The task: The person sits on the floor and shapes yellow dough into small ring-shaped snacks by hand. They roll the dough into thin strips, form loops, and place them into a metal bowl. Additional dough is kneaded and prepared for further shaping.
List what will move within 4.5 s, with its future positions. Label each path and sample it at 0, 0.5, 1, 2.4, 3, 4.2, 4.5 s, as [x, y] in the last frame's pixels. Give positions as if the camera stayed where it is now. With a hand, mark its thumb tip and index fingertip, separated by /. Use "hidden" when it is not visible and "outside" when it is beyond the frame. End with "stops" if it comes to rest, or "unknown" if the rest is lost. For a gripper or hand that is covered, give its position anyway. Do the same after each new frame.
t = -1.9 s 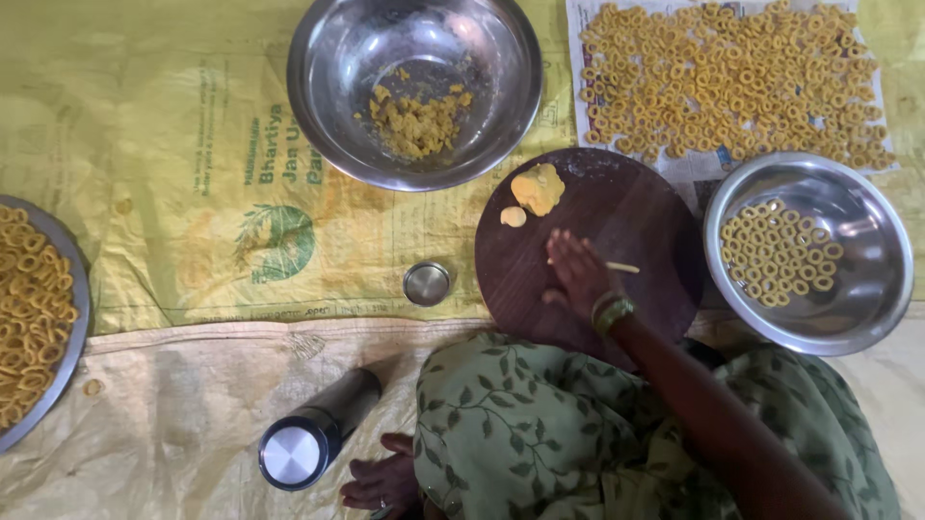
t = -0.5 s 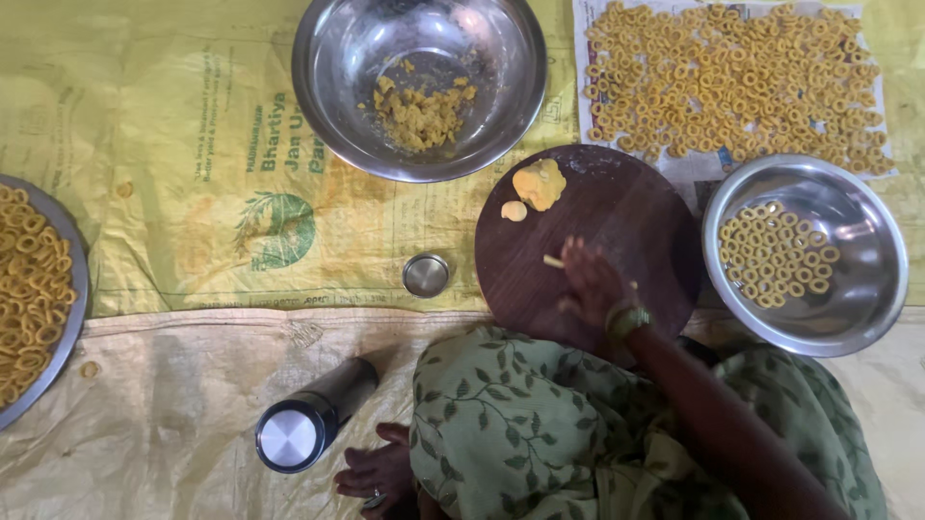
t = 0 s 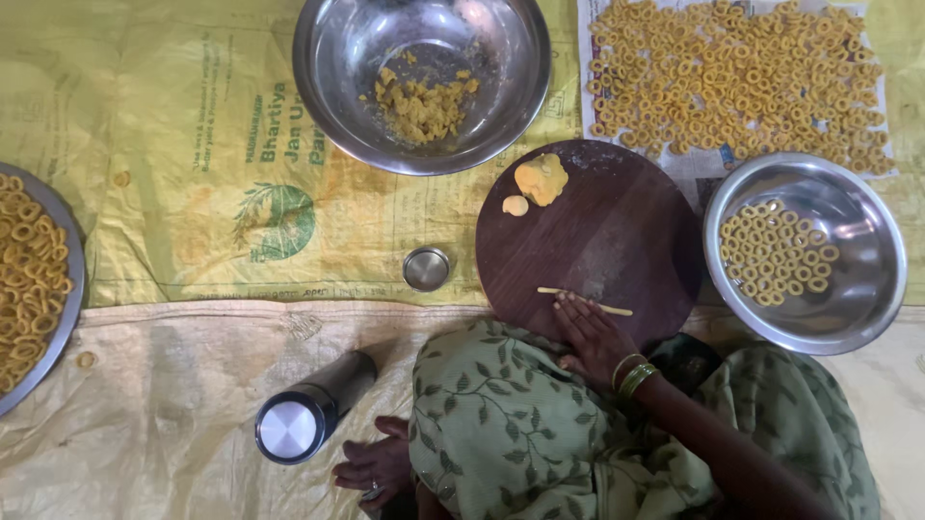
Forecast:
long yellow dough strip: [585, 300] [592, 263] [593, 266] [581, 283] [574, 306] [574, 292] [575, 288]
left hand: [373, 418]/[346, 448] [374, 418]/[348, 448] [372, 417]/[345, 448] [366, 423]/[341, 450] [356, 433]/[332, 460] [585, 383]/[578, 361] [592, 384]/[589, 363]
right hand: [553, 362]/[557, 302] [559, 285]/[573, 232] [556, 287]/[568, 235] [566, 330]/[573, 277] [553, 358]/[562, 306] [639, 314]/[649, 278] [568, 337]/[576, 286]

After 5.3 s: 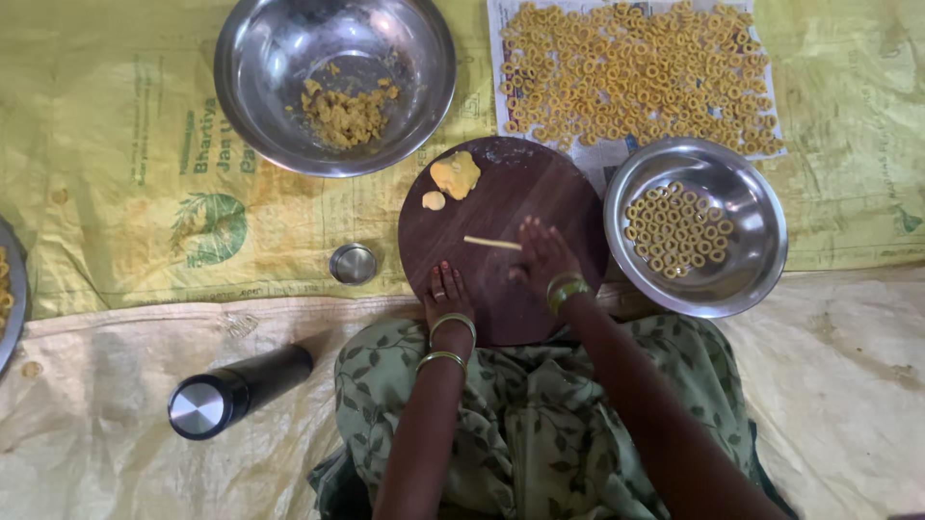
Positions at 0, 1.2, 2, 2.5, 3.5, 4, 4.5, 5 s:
long yellow dough strip: [509, 246] [505, 262] [513, 246] [512, 262] [519, 260] [524, 248] [529, 260] [529, 290]
left hand: [462, 297]/[453, 268] [464, 306]/[459, 287] [465, 337]/[455, 268] [468, 347]/[457, 269] [466, 343]/[457, 267] [470, 341]/[457, 265] stops
right hand: [509, 275]/[522, 227] [509, 303]/[523, 255] [521, 277]/[541, 231] [523, 303]/[546, 258] [532, 300]/[566, 260] [543, 277]/[575, 238] [550, 301]/[576, 263] [550, 334]/[574, 291]

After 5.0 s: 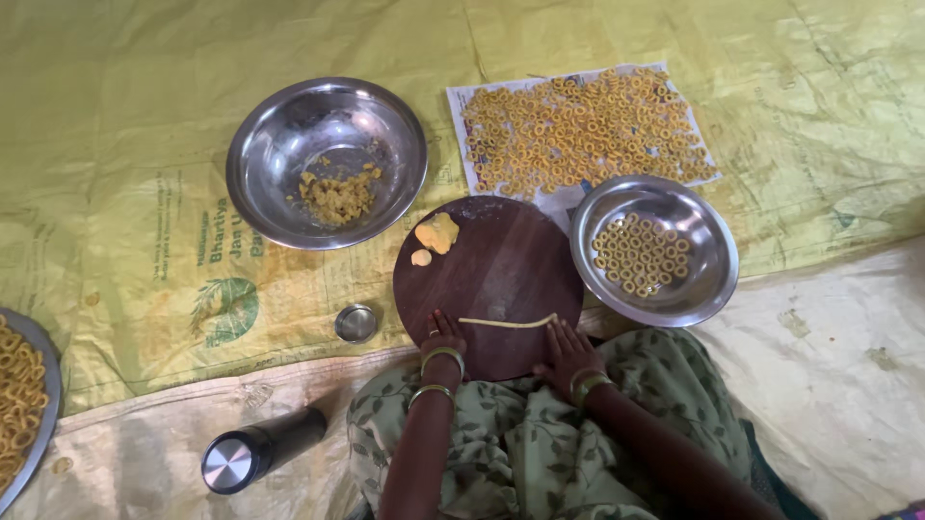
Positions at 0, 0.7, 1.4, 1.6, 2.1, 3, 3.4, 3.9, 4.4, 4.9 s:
long yellow dough strip: [509, 325] [505, 317] [504, 318] [501, 307] [513, 324] [510, 322] [495, 325] [498, 341] [489, 340] [489, 345]
short yellow dough strip: hidden hidden hidden hidden hidden hidden hidden hidden [526, 348] [439, 268]
left hand: [468, 382]/[448, 314] [456, 357]/[449, 318] [458, 367]/[447, 319] [444, 342]/[446, 317] [464, 365]/[455, 324] [458, 354]/[455, 328] [476, 353]/[467, 322] [494, 346]/[494, 326] [492, 341]/[487, 338] [492, 350]/[488, 337]
right hand: [536, 366]/[551, 323] [530, 339]/[549, 300] [527, 339]/[545, 299] [509, 317]/[527, 278] [508, 362]/[519, 317] [514, 322]/[512, 310] [514, 326]/[514, 321] [500, 339]/[496, 334] [525, 348]/[522, 342] [500, 297]/[493, 278]

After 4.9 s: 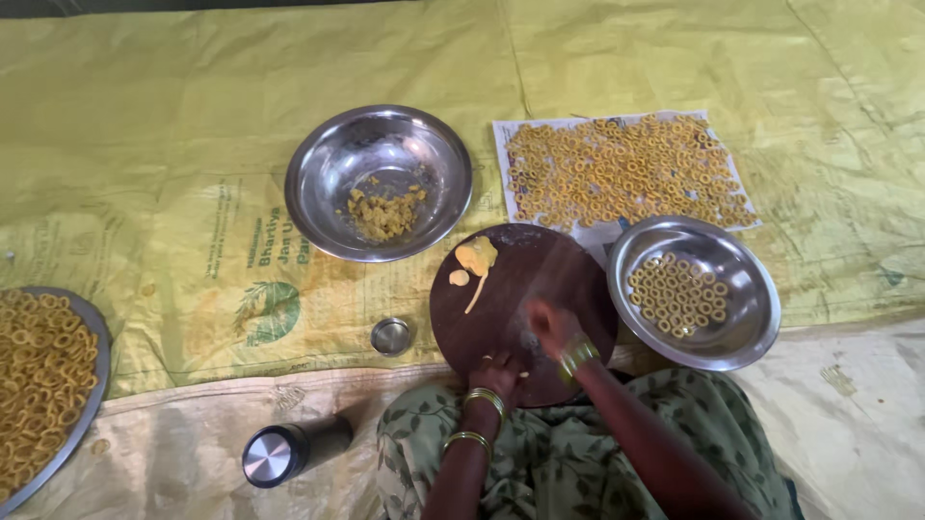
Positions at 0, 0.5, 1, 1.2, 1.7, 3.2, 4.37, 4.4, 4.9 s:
long yellow dough strip: [520, 374] [523, 358] [535, 342] [532, 337] [529, 334] [527, 327] [521, 345] [520, 345] [531, 326]
left hand: [523, 379]/[519, 365] [501, 346]/[499, 341] [497, 357]/[485, 343] [498, 374]/[490, 353] [498, 391]/[491, 365] [480, 380]/[471, 357] stops
right hand: [532, 325]/[526, 305] [538, 371]/[531, 372] [568, 356]/[574, 342] [544, 372]/[548, 337] [519, 369]/[517, 322] [505, 349]/[507, 308] [525, 355]/[528, 317] [520, 360]/[523, 320] [528, 323]/[541, 285]

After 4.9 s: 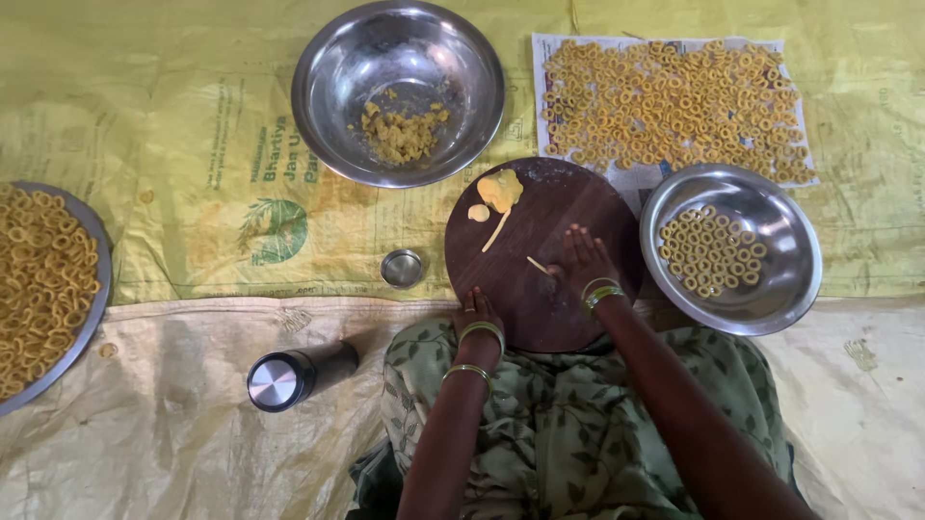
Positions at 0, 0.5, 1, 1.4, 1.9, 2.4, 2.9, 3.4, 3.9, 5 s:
long yellow dough strip: [549, 273] [535, 288] [541, 282] [556, 266] [545, 303] [544, 296] [539, 306] [543, 302] [554, 291] [575, 281]
left hand: [493, 320]/[483, 293] [494, 319]/[484, 295] [495, 326]/[484, 298] [495, 327]/[483, 301] [497, 330]/[486, 304] [495, 328]/[484, 302] [497, 331]/[485, 304] [498, 331]/[487, 307] stops
right hand: [548, 269]/[566, 232] [519, 328]/[531, 281] [528, 319]/[536, 271] [544, 281]/[557, 237] [529, 359]/[534, 313] [532, 334]/[544, 285] [526, 349]/[539, 298] [533, 353]/[549, 301] [552, 334]/[571, 285] [603, 312]/[631, 278]

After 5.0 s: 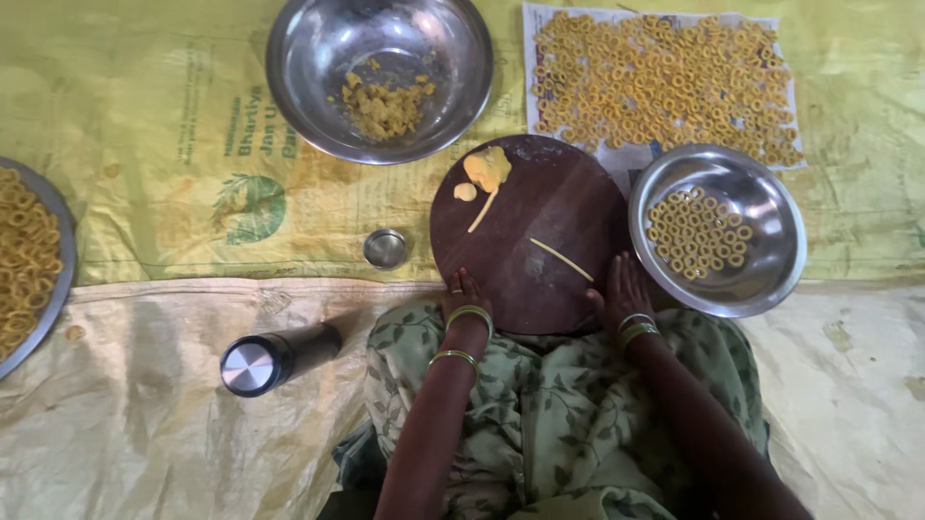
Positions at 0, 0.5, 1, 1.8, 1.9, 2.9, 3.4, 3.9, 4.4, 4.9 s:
long yellow dough strip: [562, 259] [553, 267] [566, 259] [547, 280] [541, 288] [534, 281] [556, 259] [555, 253] [549, 262] [569, 247]
right hand: [589, 291]/[619, 256] [554, 325]/[579, 281] [573, 296]/[600, 254] [543, 348]/[551, 303] [540, 355]/[539, 314] [515, 324]/[528, 273] [542, 270]/[559, 228] [540, 268]/[555, 224] [515, 281]/[529, 239] [574, 224]/[598, 187]

